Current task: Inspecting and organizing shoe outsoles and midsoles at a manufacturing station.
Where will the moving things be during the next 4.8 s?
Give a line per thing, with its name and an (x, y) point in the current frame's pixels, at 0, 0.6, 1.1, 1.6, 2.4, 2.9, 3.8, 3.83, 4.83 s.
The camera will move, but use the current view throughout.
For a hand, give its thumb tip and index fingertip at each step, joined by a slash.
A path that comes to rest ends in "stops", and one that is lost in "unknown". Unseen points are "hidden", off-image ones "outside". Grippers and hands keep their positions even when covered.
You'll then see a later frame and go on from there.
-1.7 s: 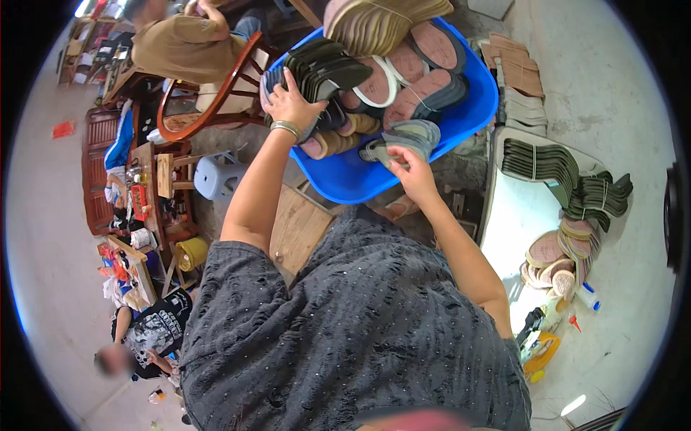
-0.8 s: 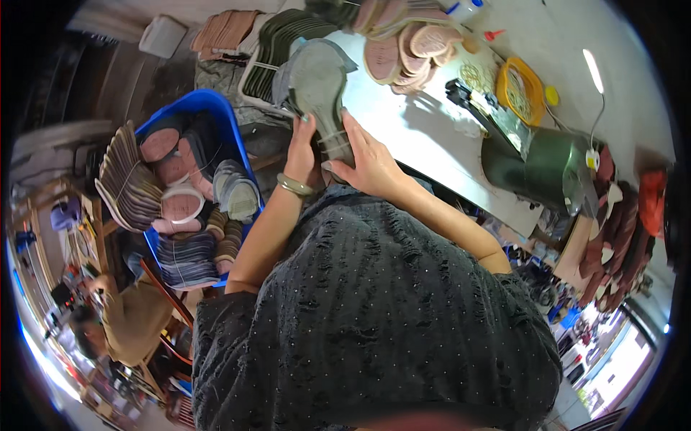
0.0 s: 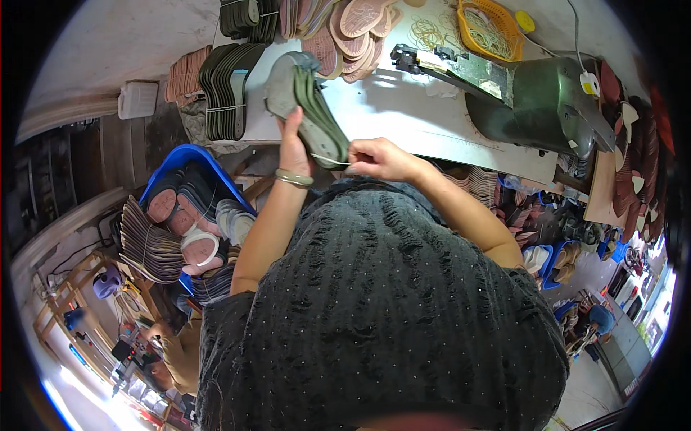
bundle of dark green soles: (306, 106) (370, 109) (370, 108) (388, 140) stops
green-edged gray sole: hidden hidden hidden (368, 100) (392, 90) (391, 62) (400, 74) (400, 78) (414, 55)
left hand: (292, 108)/(309, 102) (386, 123)/(342, 116) (370, 141)/(372, 135) (350, 139)/(352, 133) (333, 121)/(351, 121) (357, 57)/(369, 64) (367, 60)/(383, 71) (373, 65)/(385, 76) (426, 46)/(431, 40)
right hand: (350, 171)/(355, 164) (408, 140)/(413, 115) (385, 153)/(394, 115) (390, 151)/(399, 113) (392, 139)/(390, 120) (374, 106)/(369, 100) (406, 113)/(391, 103) (425, 107)/(406, 96) (418, 80)/(405, 87)

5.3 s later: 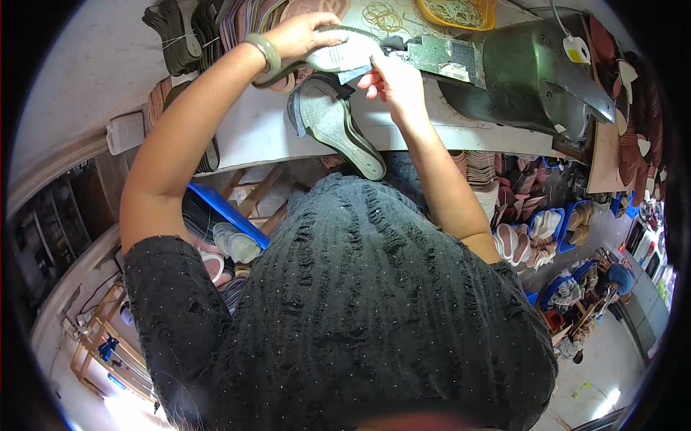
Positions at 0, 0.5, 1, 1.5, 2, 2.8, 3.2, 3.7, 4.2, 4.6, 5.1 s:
green-edged gray sole: (329, 54) (346, 86) (358, 86) (289, 128) (220, 122) (214, 127) stops
green-edged gray sole: hidden hidden hidden hidden (323, 119) (323, 115) (311, 131) (336, 104) (325, 102) (290, 116) (284, 115)
left hand: (342, 42)/(342, 34) (350, 56)/(340, 39) (349, 50)/(331, 41) (293, 84)/(287, 71) (256, 114)/(216, 109) (271, 107)/(284, 100) (294, 87)/(306, 78) (304, 90)/(322, 91) (296, 124)/(298, 112) (275, 144)/(279, 137) (212, 164)/(253, 131)
right hand: (375, 56)/(366, 73) (359, 91)/(348, 100) (361, 94)/(356, 91) (326, 78)/(315, 86) (327, 134)/(338, 96) (347, 139)/(349, 122) (339, 157)/(334, 149) (334, 133)/(323, 112) (332, 113)/(320, 93) (296, 135)/(286, 108) (298, 144)/(283, 121)

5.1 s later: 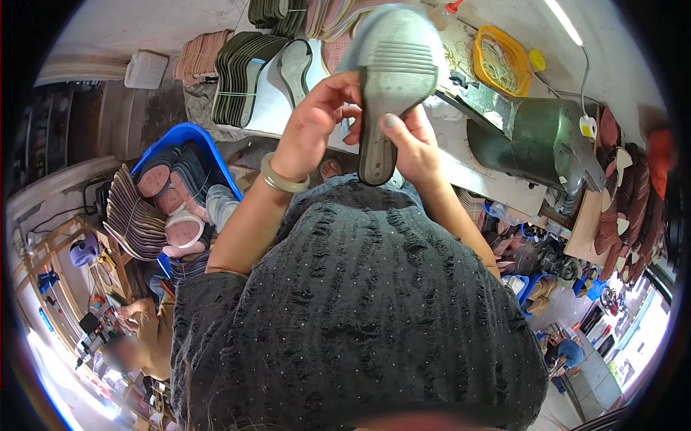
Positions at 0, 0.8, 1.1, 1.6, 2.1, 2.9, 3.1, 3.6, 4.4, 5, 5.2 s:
green-edged gray sole: (391, 86) (397, 92) (402, 115) (425, 91) (412, 66) (416, 99) (420, 97) (392, 101) (315, 91) (308, 110) (308, 92)
left hand: (314, 88)/(356, 85) (372, 79)/(387, 90) (413, 95)/(414, 92) (437, 79)/(439, 69) (425, 61)/(428, 56) (425, 74)/(409, 58) (425, 75)/(407, 58) (395, 72)/(390, 62) (294, 102)/(296, 103) (295, 106)/(299, 115) (325, 114)/(285, 92)
right hand: (387, 115)/(374, 94) (392, 152)/(390, 129) (429, 135)/(422, 135) (424, 107)/(412, 109) (432, 86)/(417, 93) (416, 111)/(411, 111) (422, 111)/(417, 108) (430, 82)/(409, 76) (342, 71)/(339, 72) (335, 76)/(333, 76) (347, 60)/(345, 62)

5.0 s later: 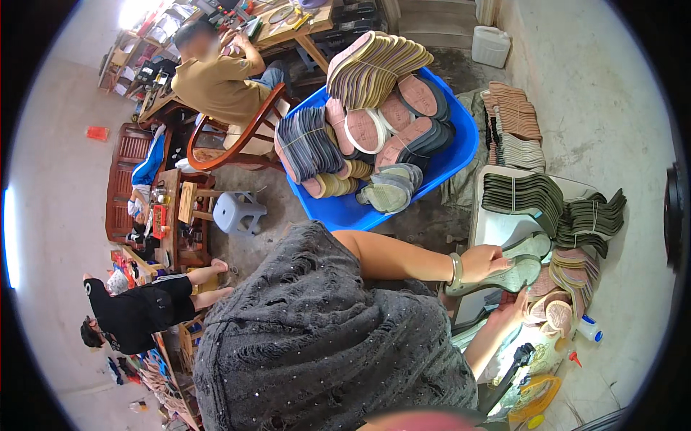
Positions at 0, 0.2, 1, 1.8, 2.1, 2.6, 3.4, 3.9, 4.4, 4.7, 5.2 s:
green-edged gray sole: (503, 276) (520, 277) (531, 268) stops
green-edged gray sole: hidden hidden (493, 328) (514, 347) (550, 344) (550, 359) (547, 360) (553, 376) (540, 346) (517, 358) (515, 367)
left hand: (508, 266)/(497, 266) (500, 292)/(520, 258) (477, 310)/(493, 297) (488, 326)/(489, 326) (552, 317)/(551, 321) (554, 329)/(549, 330) (546, 348)/(544, 353) (545, 365)/(550, 361) (546, 333)/(546, 333) (518, 349)/(515, 342) (522, 358)/(533, 359)
right hand: (526, 289)/(524, 283) (538, 296)/(534, 291) (464, 330)/(500, 345) (481, 341)/(497, 336) (510, 335)/(520, 322) (511, 343)/(515, 336) (502, 351)/(514, 342) (549, 390)/(550, 382) (538, 365)/(552, 360) (511, 366)/(521, 357) (499, 364)/(491, 359)

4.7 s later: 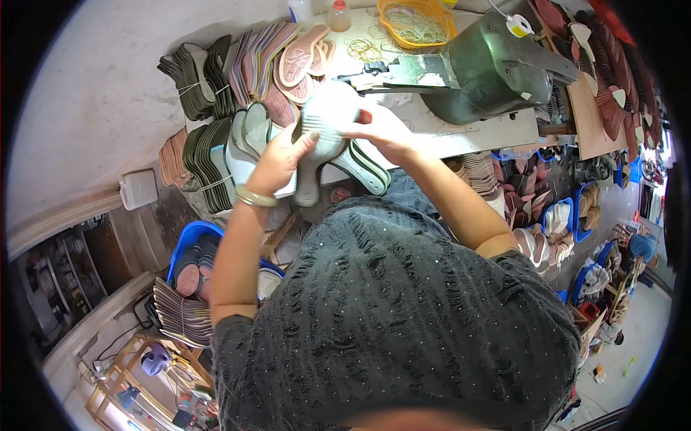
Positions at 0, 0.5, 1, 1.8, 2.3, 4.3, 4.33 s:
green-edged gray sole: (324, 131) (357, 104) (347, 86) (350, 110) (350, 100) (248, 136) (248, 136)
left hand: (317, 132)/(322, 127) (351, 89)/(352, 67) (342, 74)/(351, 59) (356, 92)/(340, 71) (326, 82)/(311, 77) (349, 100)/(354, 93) (354, 96)/(354, 90)
right hand: (348, 118)/(339, 103) (368, 115)/(368, 126) (368, 99)/(362, 108) (370, 106)/(366, 114) (364, 133)/(366, 116) (382, 126)/(376, 135) (376, 127)/(372, 137)

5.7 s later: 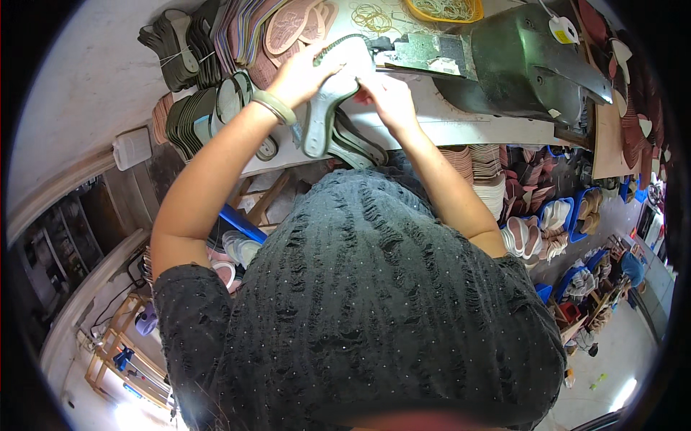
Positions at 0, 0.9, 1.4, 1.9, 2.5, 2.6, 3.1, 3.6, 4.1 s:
green-edged gray sole: (335, 86) (302, 123) (254, 143) (230, 126) stops
green-edged gray sole: hidden hidden hidden (319, 117) (322, 106) (326, 97) (335, 89) (341, 108) (359, 77)
left hand: (342, 67)/(333, 47) (291, 82)/(292, 74) (259, 106)/(245, 102) (237, 97)/(213, 93) (272, 122)/(286, 118) (264, 117)/(289, 105) (286, 106)/(310, 93) (323, 88)/(333, 78) (358, 60)/(363, 40)
right hand: (356, 83)/(355, 91) (343, 73)/(320, 83) (283, 101)/(284, 101) (341, 161)/(344, 112) (347, 147)/(346, 110) (334, 149)/(333, 119) (326, 150)/(331, 129) (380, 118)/(372, 123) (371, 96)/(359, 109)

